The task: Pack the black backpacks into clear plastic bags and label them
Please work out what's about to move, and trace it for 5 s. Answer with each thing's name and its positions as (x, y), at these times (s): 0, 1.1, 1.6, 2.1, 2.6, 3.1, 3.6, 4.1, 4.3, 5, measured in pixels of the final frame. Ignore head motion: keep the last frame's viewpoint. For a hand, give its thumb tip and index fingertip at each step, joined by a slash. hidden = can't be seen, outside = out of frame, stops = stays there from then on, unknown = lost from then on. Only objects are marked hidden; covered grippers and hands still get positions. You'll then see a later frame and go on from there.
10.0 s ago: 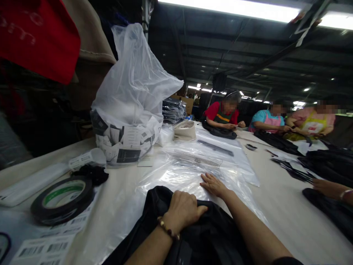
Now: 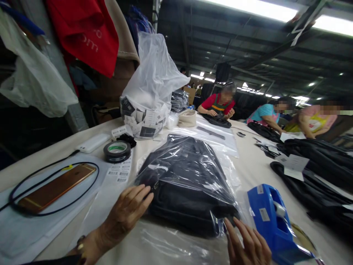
clear plastic bag: (185, 188) (185, 188) (182, 188) (182, 183) (182, 181) stops
left hand: (138, 202)/(152, 197) (166, 229)/(179, 228) (193, 223)/(206, 219) (195, 224)/(206, 219) (193, 224)/(197, 228) (197, 221)/(197, 225) (199, 220)/(196, 225) stops

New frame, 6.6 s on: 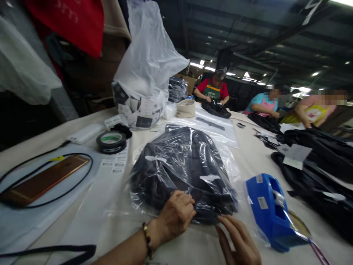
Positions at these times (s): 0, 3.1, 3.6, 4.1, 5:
black backpack: (185, 173) hidden (177, 175) (179, 179) (172, 173)
clear plastic bag: (185, 173) hidden (180, 175) (179, 176) (172, 170)
right hand: (224, 224)/(224, 215) (310, 232)/(304, 233) unknown

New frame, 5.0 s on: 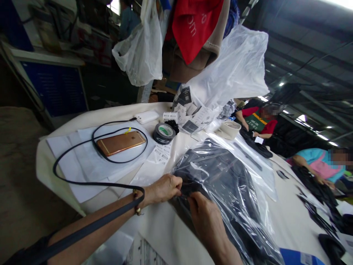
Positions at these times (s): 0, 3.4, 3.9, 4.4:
black backpack: (226, 199) (232, 210) (225, 203) (219, 196)
clear plastic bag: (227, 195) (232, 205) (225, 199) (219, 193)
left hand: (178, 193)/(177, 194) (242, 216)/(238, 201) (213, 202)/(211, 183) (230, 191)/(229, 174)
right hand: (192, 197)/(190, 203) outside/(325, 260) unknown

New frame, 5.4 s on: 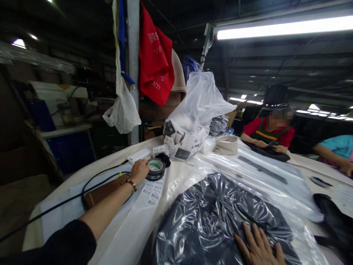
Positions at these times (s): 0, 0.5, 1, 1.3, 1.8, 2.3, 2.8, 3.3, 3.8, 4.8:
strip of barcode labels: (141, 213) (137, 218) (130, 226) (133, 219) (136, 217) (140, 216) (146, 204) stops
white barcode sticker: hidden hidden hidden hidden (154, 194) (156, 192) (188, 218) (220, 263) (236, 203) (236, 210)
left hand: (149, 165)/(150, 165) (149, 187)/(144, 187) (147, 208)/(152, 199) (147, 204)/(153, 196) (147, 201)/(154, 194) (148, 202)/(154, 195) (151, 192)/(147, 182) (225, 256)/(214, 258) (242, 202)/(230, 201) (236, 209)/(235, 209)

